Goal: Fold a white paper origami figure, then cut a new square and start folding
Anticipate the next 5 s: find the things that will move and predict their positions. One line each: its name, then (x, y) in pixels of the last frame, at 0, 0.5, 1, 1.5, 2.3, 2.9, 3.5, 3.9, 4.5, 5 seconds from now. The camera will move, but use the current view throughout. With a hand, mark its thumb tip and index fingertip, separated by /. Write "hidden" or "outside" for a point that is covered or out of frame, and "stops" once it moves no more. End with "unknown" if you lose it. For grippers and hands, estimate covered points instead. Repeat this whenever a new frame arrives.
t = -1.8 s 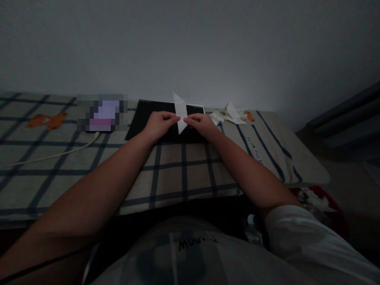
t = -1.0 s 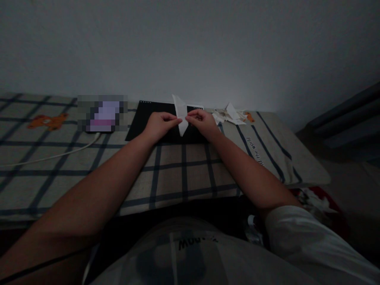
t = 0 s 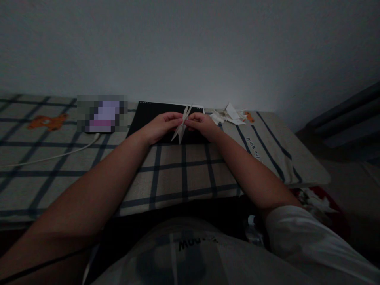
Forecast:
left hand: (187, 122)/(184, 121) (180, 120)/(172, 116) (181, 123)/(174, 114) (182, 123)/(175, 114) (181, 124)/(178, 114) (180, 124)/(178, 113) (181, 125)/(179, 112) (182, 125)/(178, 112) (181, 125)/(178, 109) (176, 115)/(166, 98)
right hand: (182, 122)/(187, 123) (183, 119)/(192, 122) (181, 119)/(191, 123) (183, 121)/(191, 124) (182, 120)/(190, 122) (182, 123)/(190, 125) (182, 120)/(192, 126) (186, 115)/(194, 122) (190, 118)/(195, 120) (189, 113)/(195, 115)

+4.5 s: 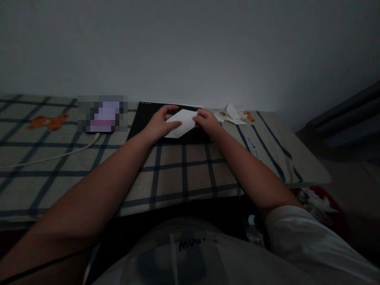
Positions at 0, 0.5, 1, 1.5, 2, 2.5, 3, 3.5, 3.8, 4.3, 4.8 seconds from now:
white origami pinwheel: (182, 123) (182, 119) (175, 108) (175, 109) (175, 111) (177, 112) (180, 114) (182, 118) (182, 120) stops
left hand: (182, 125)/(178, 109) (177, 115)/(166, 98) (174, 112)/(165, 99) (173, 112)/(168, 101) (178, 119)/(174, 104) (178, 118)/(172, 103) (180, 122)/(176, 107) (180, 119)/(177, 110) (181, 120)/(177, 110) (183, 122)/(179, 113) (185, 123)/(182, 114)
right hand: (190, 118)/(196, 120) (190, 113)/(195, 115) (185, 118)/(191, 116) (186, 121)/(184, 123) (188, 114)/(192, 117) (186, 115)/(194, 118) (184, 112)/(191, 114) (184, 119)/(189, 122) (183, 120)/(191, 123) (182, 123)/(184, 122) (183, 123)/(185, 124)

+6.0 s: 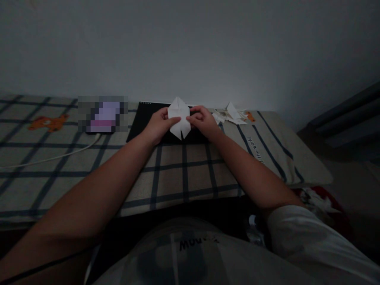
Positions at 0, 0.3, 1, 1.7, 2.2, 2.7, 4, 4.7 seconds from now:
white origami pinwheel: (179, 118) (175, 114) (177, 113) (179, 117) (184, 122) (184, 121) (184, 122) (186, 127)
left hand: (181, 119)/(177, 112) (176, 115)/(173, 109) (178, 115)/(173, 106) (177, 120)/(168, 99) (182, 130)/(185, 129) (185, 133)/(185, 129) (184, 133)/(185, 127) (182, 132)/(184, 127)
right hand: (184, 119)/(187, 114) (180, 135)/(181, 120) (186, 118)/(194, 121) (186, 123)/(188, 122) (191, 125)/(192, 128) (190, 126)/(186, 128) (196, 129)/(191, 131) (192, 126)/(188, 127)

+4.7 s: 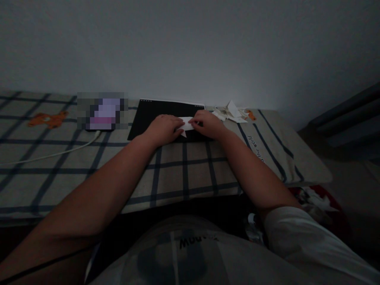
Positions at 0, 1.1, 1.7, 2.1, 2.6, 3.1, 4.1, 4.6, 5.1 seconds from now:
white origami pinwheel: (186, 125) (186, 126) (187, 125) (186, 120) stops
left hand: (182, 130)/(184, 125) (176, 128)/(184, 128) (185, 130)/(186, 127) (186, 131)/(186, 125) (186, 132)/(185, 124) (191, 138)/(188, 123) (191, 143)/(189, 126) (192, 142)/(189, 125) (189, 135)/(182, 123)
right hand: (192, 124)/(188, 125) (194, 122)/(189, 120) (195, 122)/(191, 117) (191, 125)/(189, 126) (191, 125)/(190, 127) (190, 124)/(188, 125) (190, 123)/(186, 124) (189, 124)/(185, 122) (191, 125)/(187, 126)

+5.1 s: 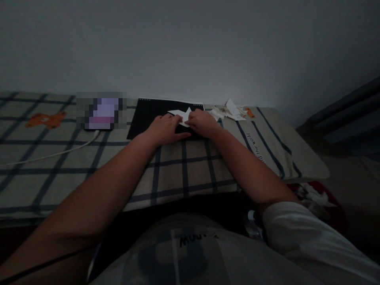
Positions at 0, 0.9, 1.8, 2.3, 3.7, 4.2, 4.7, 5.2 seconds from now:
white origami pinwheel: (183, 117) (184, 118) (184, 117) (184, 120) (184, 104) (181, 102) (189, 95) (240, 98)
left hand: (188, 133)/(181, 122) (191, 136)/(187, 124) (189, 134)/(186, 125) (180, 128)/(180, 123) (175, 112)/(175, 116) (170, 110)/(171, 110) (174, 116)/(173, 104) (193, 128)/(192, 125)
right hand: (190, 123)/(186, 125) (191, 129)/(191, 130) (191, 122)/(187, 124) (193, 124)/(186, 119) (190, 111)/(195, 110) (187, 113)/(186, 105) (195, 106)/(195, 104) (242, 104)/(241, 100)

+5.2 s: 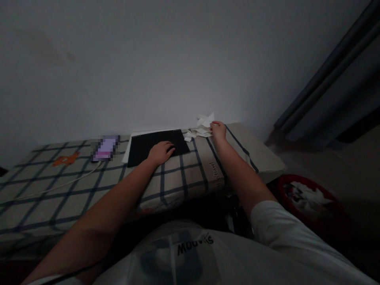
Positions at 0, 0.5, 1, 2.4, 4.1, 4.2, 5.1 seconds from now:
white origami pinwheel: (205, 121) (205, 128) (204, 129) stops
black notebook: (157, 146) (157, 146) (158, 147) (156, 142) (152, 141) stops
white paper sheet: hidden hidden hidden (160, 155) (143, 154) (139, 147) (156, 139)
left hand: (174, 149)/(175, 147) (174, 149)/(174, 147) (174, 149)/(174, 146) (153, 156)/(154, 154) (140, 155)/(145, 150) (128, 145)/(133, 137) (152, 151)/(157, 149)
right hand: (211, 124)/(211, 122) (207, 127)/(206, 127) (207, 130)/(207, 131) (165, 150)/(162, 149) (168, 143)/(165, 144) unknown

